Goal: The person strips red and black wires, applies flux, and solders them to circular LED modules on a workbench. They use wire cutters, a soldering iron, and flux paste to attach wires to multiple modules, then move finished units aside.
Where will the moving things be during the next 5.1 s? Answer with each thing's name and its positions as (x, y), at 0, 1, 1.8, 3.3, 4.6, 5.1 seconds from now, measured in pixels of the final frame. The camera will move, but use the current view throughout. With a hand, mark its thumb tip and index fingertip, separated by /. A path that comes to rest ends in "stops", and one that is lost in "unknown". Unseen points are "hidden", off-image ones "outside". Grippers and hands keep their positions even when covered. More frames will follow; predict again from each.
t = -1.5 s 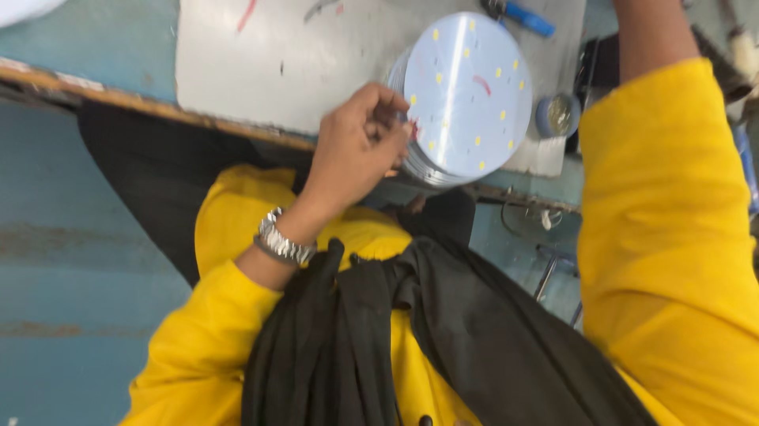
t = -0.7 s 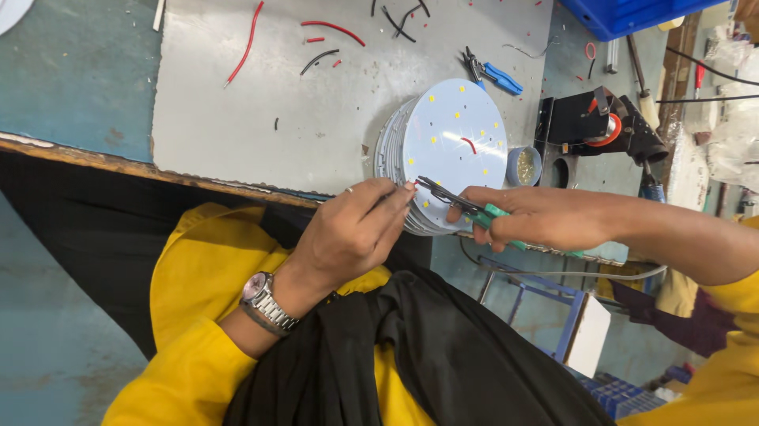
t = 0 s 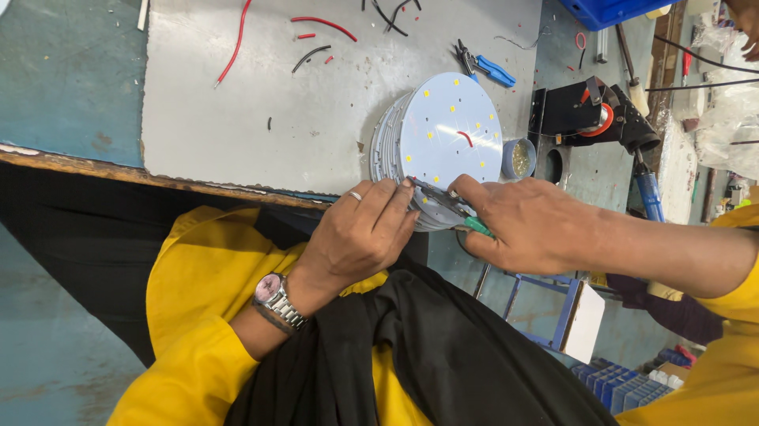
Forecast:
green-handled wire stripper: (458, 212) (450, 215) (483, 216) (496, 193) (498, 182) (563, 45)
short red wire: (409, 181) (409, 185) (438, 186) (451, 165) (458, 159) (471, 166)
left hand: (413, 215)/(405, 184) (413, 217)/(407, 187) (437, 196)/(430, 190) (451, 170)/(440, 183) (457, 167)/(452, 156) (465, 172)/(464, 165)
right hand: (473, 237)/(461, 186) (470, 243)/(461, 193) (499, 244)/(474, 202) (505, 221)/(486, 183) (512, 214)/(497, 181) (556, 83)/(563, 40)

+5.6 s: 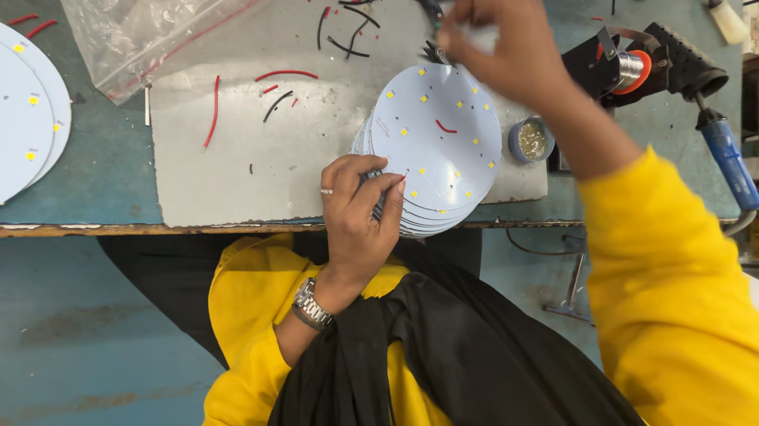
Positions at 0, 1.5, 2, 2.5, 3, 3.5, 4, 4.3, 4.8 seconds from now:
small blue tub of flux paste: (531, 140) (531, 140) (531, 140) (577, 153) (451, 154) (433, 162) (424, 168) (424, 170) (430, 163)
short red wire: (403, 178) (423, 193) (430, 195) (420, 207) (411, 185) (408, 176) hidden hidden hidden
left hand: (399, 187)/(397, 179) (421, 204)/(414, 203) (427, 206)/(421, 202) (415, 211)/(402, 200) (405, 192)/(385, 174) (399, 185)/(377, 158) stops

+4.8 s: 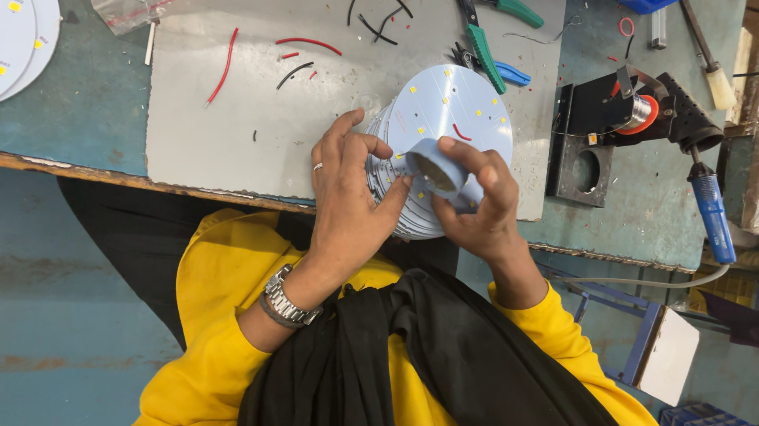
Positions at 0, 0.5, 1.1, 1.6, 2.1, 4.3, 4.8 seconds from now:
small blue tub of flux paste: (436, 167) (562, 142) (579, 149) stops
short red wire: hidden (422, 179) (439, 181) (440, 185) (444, 188) hidden hidden
left hand: (403, 184)/(382, 149) (414, 186)/(395, 155) (432, 188)/(422, 163) (436, 189)/(427, 164) (440, 195)/(429, 181) unknown
right hand: (438, 183)/(487, 169) (525, 162)/(623, 131) (543, 175)/(627, 159) (455, 222)/(477, 168) (456, 221)/(476, 171) (380, 222)/(398, 169) (508, 217)/(521, 194)

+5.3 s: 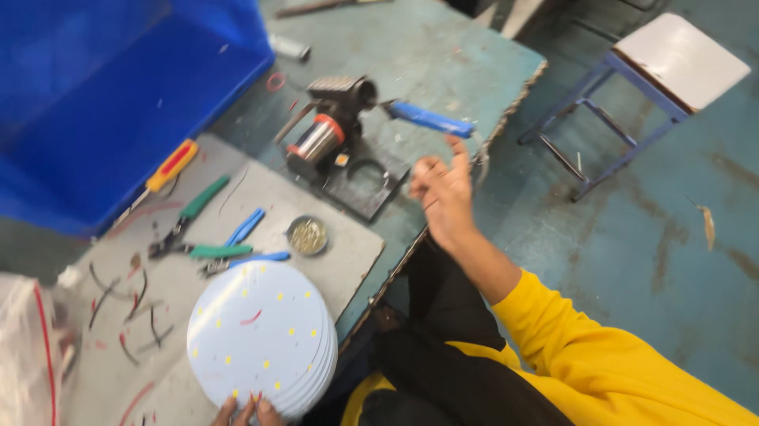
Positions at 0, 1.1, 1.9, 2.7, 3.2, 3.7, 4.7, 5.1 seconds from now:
blue-handled soldering iron: (415, 115) hidden (306, 266) (282, 280) (440, 155) (403, 159) (272, 154) (271, 155)
short red wire: (256, 399) (276, 358) (273, 361) (273, 363) (275, 373) (277, 383) (275, 372) (275, 369)
left hand: (264, 389)/(253, 394) (279, 364)/(265, 366) (279, 365)/(265, 366) (279, 367)/(265, 368) (276, 385)/(263, 382) (269, 384)/(256, 387) (267, 377)/(257, 377) (267, 374)/(258, 375)
right hand: (422, 171)/(446, 135) (458, 157)/(468, 140) (304, 276)/(307, 257) (284, 292)/(286, 261) (437, 148)/(448, 138) (388, 161)/(388, 155) (252, 167)/(255, 157) (251, 168)/(255, 161)

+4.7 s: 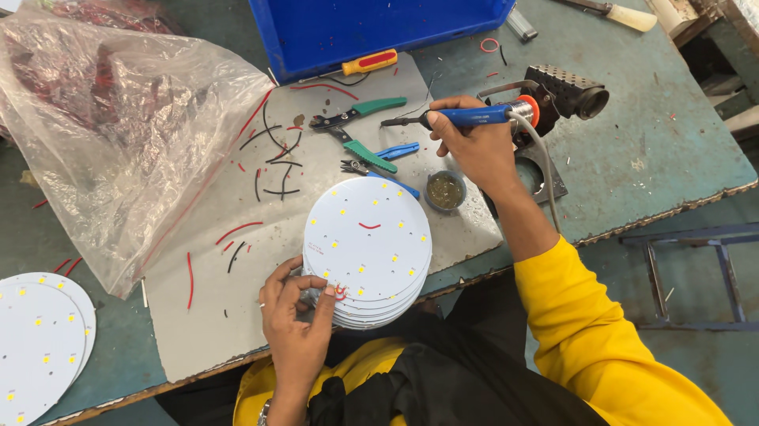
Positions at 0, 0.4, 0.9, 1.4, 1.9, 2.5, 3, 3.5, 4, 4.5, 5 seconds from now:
blue-handled soldering iron: (457, 117) (456, 118) (454, 126) (440, 141) (440, 138) (522, 157) (495, 211) (472, 228) (465, 234) (473, 225) (474, 228)
short red wire: (339, 291) (340, 290) (340, 291) (340, 291) (340, 289) (351, 284) (363, 273) stops
left hand: (332, 290)/(323, 285) (333, 289)/(325, 284) (333, 290)/(324, 287) (333, 290)/(324, 286) (333, 289)/(324, 286) (342, 293)/(316, 282) (349, 282)/(316, 259) (355, 280)/(318, 255) stops
right hand: (430, 117)/(434, 110) (430, 118)/(433, 113) (427, 127)/(430, 121) (416, 145)/(419, 131) (419, 141)/(422, 129) (546, 137)/(523, 142) (485, 211)/(478, 206) (442, 236)/(443, 228) (432, 248)/(432, 235) (440, 237)/(441, 229) (438, 243)/(438, 232)

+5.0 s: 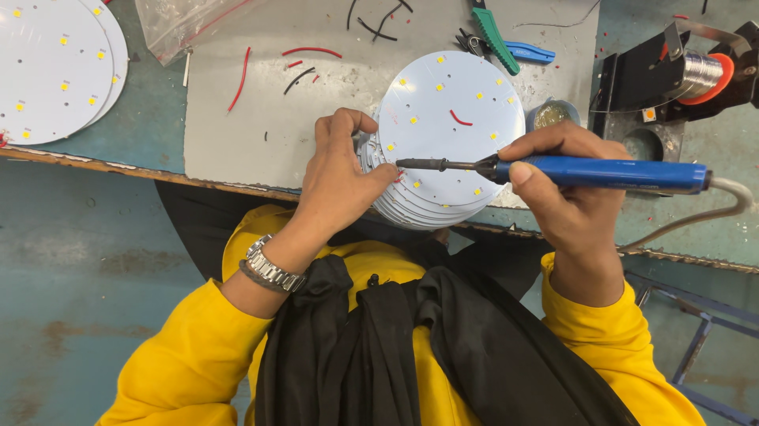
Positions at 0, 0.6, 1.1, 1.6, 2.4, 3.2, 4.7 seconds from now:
blue-handled soldering iron: (563, 172) (593, 164) (569, 174) (570, 180) (614, 273) (540, 211) (496, 180)
short red wire: (400, 175) (397, 175) (380, 177) stops
left hand: (393, 173)/(367, 125) (392, 173)/(365, 127) (348, 162)/(350, 135) (341, 168)/(343, 138) (326, 180)/(334, 168) (346, 187)/(350, 190) (357, 168)/(359, 143)
right hand: (514, 168)/(515, 159) (572, 158)/(562, 149) (564, 207)/(577, 165) (553, 214)/(590, 169) (607, 307)/(641, 270) (531, 232)/(555, 195) (457, 207)/(490, 183)

